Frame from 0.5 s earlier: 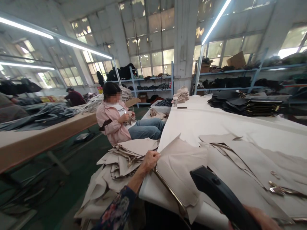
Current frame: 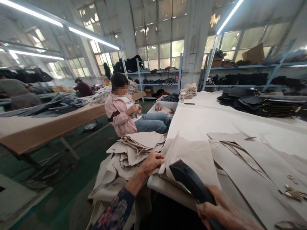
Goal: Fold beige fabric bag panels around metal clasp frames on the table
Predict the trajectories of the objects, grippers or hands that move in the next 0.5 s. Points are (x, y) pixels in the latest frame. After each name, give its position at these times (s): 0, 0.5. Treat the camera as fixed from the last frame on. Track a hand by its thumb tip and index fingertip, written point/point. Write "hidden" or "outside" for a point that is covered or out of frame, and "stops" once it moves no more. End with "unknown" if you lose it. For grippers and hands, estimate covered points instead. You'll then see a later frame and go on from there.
black handheld electric trimmer: (194, 185) (186, 180)
left hand: (167, 163)/(166, 162) (166, 171)/(171, 166)
right hand: (199, 205)/(197, 201) (186, 191)/(186, 192)

